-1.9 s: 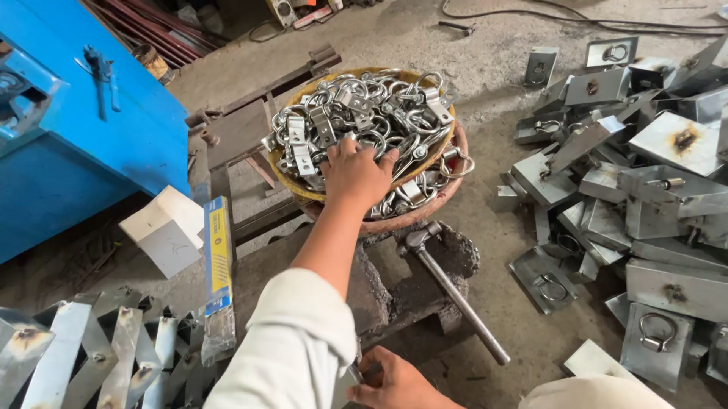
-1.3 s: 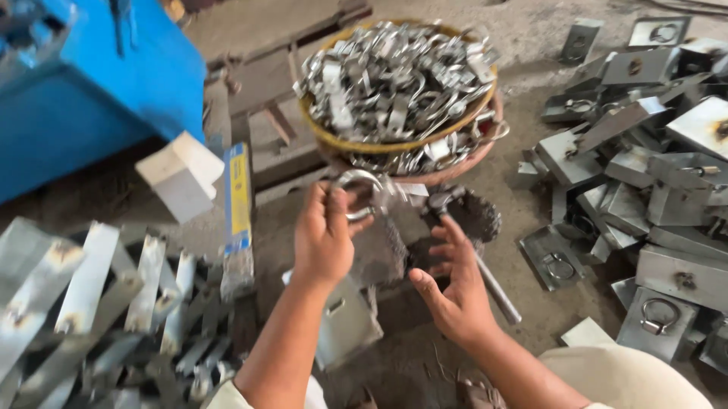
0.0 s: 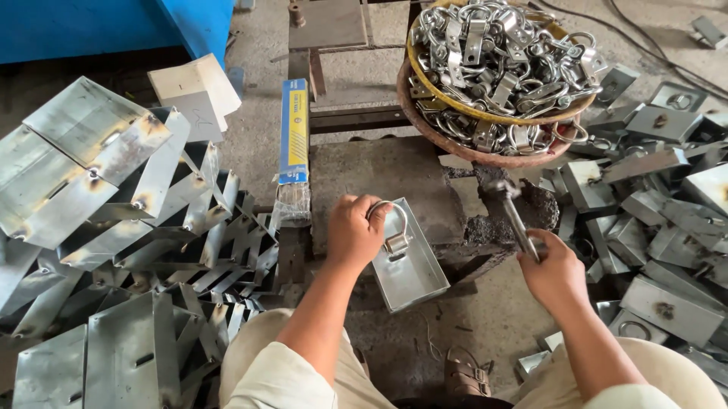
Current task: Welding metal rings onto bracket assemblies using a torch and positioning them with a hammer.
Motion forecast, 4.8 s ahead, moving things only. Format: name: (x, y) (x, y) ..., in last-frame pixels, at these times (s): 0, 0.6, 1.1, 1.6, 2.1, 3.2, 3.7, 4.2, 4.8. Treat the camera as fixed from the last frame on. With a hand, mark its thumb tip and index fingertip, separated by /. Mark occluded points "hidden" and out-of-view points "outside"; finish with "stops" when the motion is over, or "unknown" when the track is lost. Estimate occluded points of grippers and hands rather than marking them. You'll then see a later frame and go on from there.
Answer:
ball-peen hammer: (515, 220) (633, 328) (588, 184) (449, 264) (518, 233) (521, 258) stops
welding electrode holder: hidden hidden hidden hidden hidden hidden hidden (685, 340) (469, 236)
slotted sheet-metal tray: (406, 261) (401, 257) (406, 256) (413, 257) (402, 261) (376, 209) (376, 207) (373, 207) (370, 209)
metal ring with hinged tab: (390, 227) (388, 224) (390, 228) (396, 235) (386, 238) (372, 196) (374, 196) (371, 196) (366, 201)
left hand: (390, 203)/(380, 205) (389, 197)/(382, 199) (389, 205)/(384, 190) (377, 214)/(381, 198) (370, 216)/(370, 210) (373, 200)/(366, 186) (374, 193)/(371, 187) (361, 188)/(361, 185) (352, 195)/(354, 192)
right hand: (519, 256)/(530, 232) (646, 320)/(657, 302) (567, 277)/(588, 252) (474, 307)/(479, 268) (526, 267)/(537, 238) (631, 301)/(638, 285) unknown

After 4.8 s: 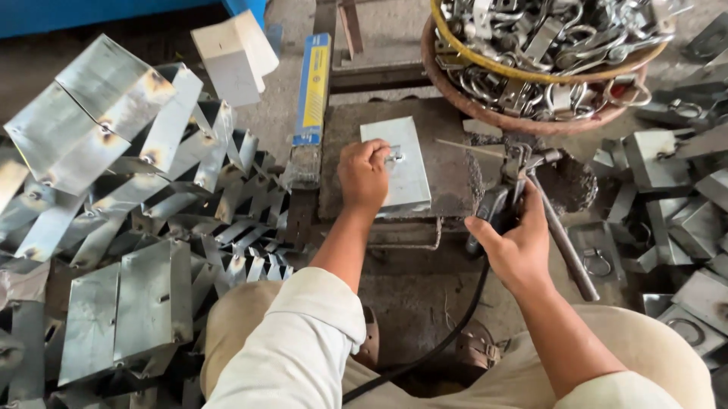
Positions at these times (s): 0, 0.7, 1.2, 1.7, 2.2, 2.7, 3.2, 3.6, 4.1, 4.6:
welding electrode holder: (500, 199) (467, 205) (464, 206) (463, 205) (471, 205) (467, 206) (466, 208) (511, 194) (533, 195) (564, 194)
slotted sheet-metal tray: (398, 166) (390, 167) (390, 167) (396, 164) (399, 168) (395, 168) (399, 168) (393, 172) (386, 165) (362, 162)
metal ring with hinged tab: (395, 157) (388, 157) (388, 157) (389, 157) (390, 157) (392, 158) (392, 160) (391, 162) (383, 154) (363, 186)
left hand: (381, 150)/(384, 147) (374, 150)/(379, 149) (373, 150)/(379, 149) (374, 153)/(378, 144) (377, 149)/(379, 145) (380, 153)/(382, 150) (378, 151)/(382, 147) (350, 149)/(345, 140) (422, 204)/(358, 177) (321, 211)/(390, 212)
right hand: (471, 220)/(511, 178) (437, 231)/(476, 184) (432, 231)/(474, 185) (437, 231)/(464, 188) (437, 229)/(475, 185) (436, 232)/(475, 187) (439, 235)/(466, 191) (472, 211)/(513, 177) (494, 203)/(534, 173) (532, 202)/(565, 176)

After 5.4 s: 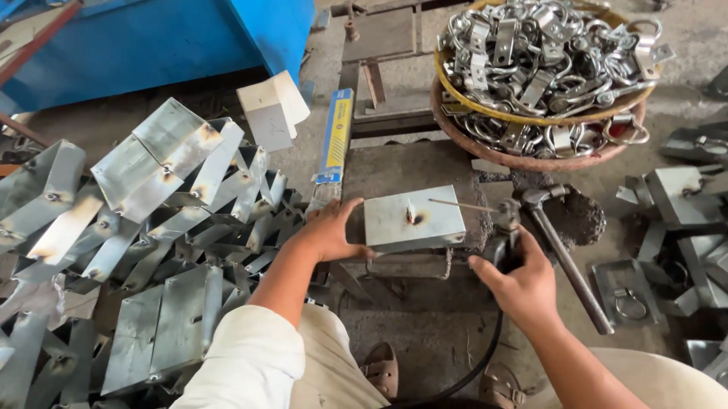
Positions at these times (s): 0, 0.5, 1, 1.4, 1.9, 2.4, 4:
welding electrode holder: (503, 239) (486, 245) (489, 242) (483, 242) (486, 242) (417, 281) (401, 267)
left hand: (371, 259)/(358, 196) (371, 252)/(367, 198) (364, 218)/(351, 183) (376, 260)/(370, 246) (427, 321)/(423, 309) (436, 387)/(441, 356) (425, 387)/(435, 354)
right hand: (476, 259)/(514, 229) (462, 265)/(482, 239) (464, 261)/(480, 243) (459, 263)/(476, 245) (464, 256)/(485, 241) (418, 291)/(426, 254) (402, 288)/(408, 251)

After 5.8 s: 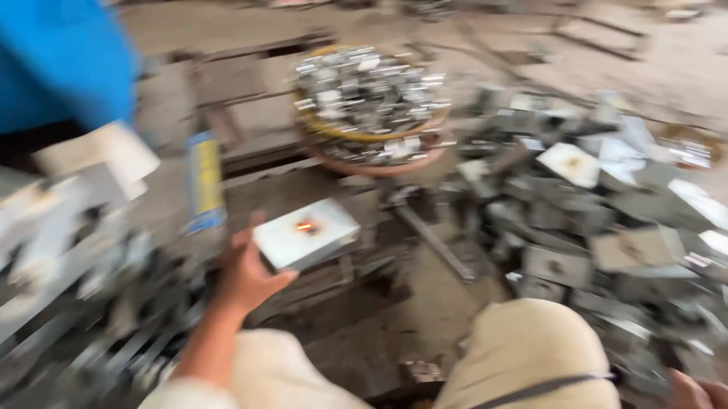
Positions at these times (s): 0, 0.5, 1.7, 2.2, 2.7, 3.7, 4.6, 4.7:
slotted sheet-metal tray: (307, 234) (526, 155) hidden hidden hidden hidden hidden hidden
slotted sheet-metal tray: hidden hidden hidden outside outside (350, 279) stops
left hand: (290, 276)/(258, 216) (521, 210)/(527, 138) outside outside outside (378, 204)/(371, 202) (401, 86)/(396, 91) (395, 86)/(392, 94)
right hand: (677, 358)/(673, 365) outside unknown

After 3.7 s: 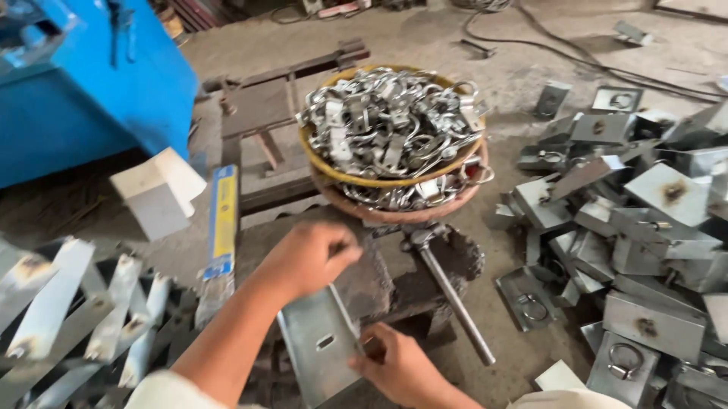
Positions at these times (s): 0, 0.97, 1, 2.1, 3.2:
ball-peen hammer: (450, 291) (450, 291) (450, 291) (438, 265) (385, 345)
slotted sheet-metal tray: (321, 344) (318, 342) (318, 342) (335, 340) (349, 330)
metal ring with hinged tab: hidden (392, 121) (388, 127) (318, 313) (332, 306)
left hand: (357, 258)/(352, 251) (392, 109)/(391, 113) (382, 112)/(384, 118) (310, 292)/(313, 289) (320, 289)/(322, 272)
right hand: (355, 361)/(368, 343) (386, 322)/(391, 318) (389, 318)/(394, 314) (449, 295)/(462, 271) (406, 403)/(409, 355)

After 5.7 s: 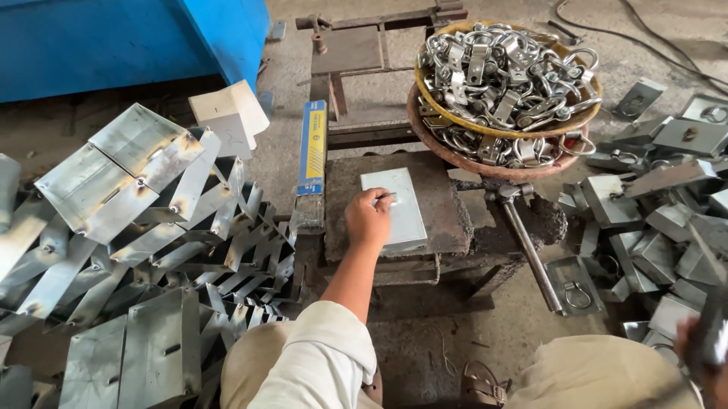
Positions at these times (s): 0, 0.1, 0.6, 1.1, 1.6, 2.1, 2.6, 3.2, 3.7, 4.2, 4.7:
welding electrode holder: (710, 329) (689, 280) (476, 242) (449, 245) (447, 247) (448, 244) (452, 246) (456, 245) (452, 244) (453, 243) (493, 229)
slotted sheet-metal tray: (396, 209) (394, 211) (393, 217) (391, 217) (392, 216) (393, 213) (394, 215) (395, 216) (400, 216) (398, 217) (385, 220)
metal ring with hinged tab: (391, 199) (391, 200) (388, 207) (387, 207) (386, 206) hidden hidden (390, 208) (387, 209) stops
left hand: (386, 198)/(386, 193) (386, 200)/(383, 194) (378, 205)/(378, 200) (377, 205)/(378, 201) (377, 205)/(378, 201) (376, 206)/(378, 200) (378, 204)/(379, 201) (380, 209)/(376, 204) (384, 208)/(379, 207) (385, 205)/(379, 204) (382, 233)/(351, 222)
right hand: outside/(712, 294) (719, 265)/(685, 267) (449, 266)/(482, 233) (426, 270)/(459, 232) (425, 269)/(456, 233) (428, 269)/(448, 235) (424, 264)/(450, 231) (433, 266)/(459, 233) (433, 265)/(453, 231) (433, 265)/(450, 236) (464, 240)/(486, 217)

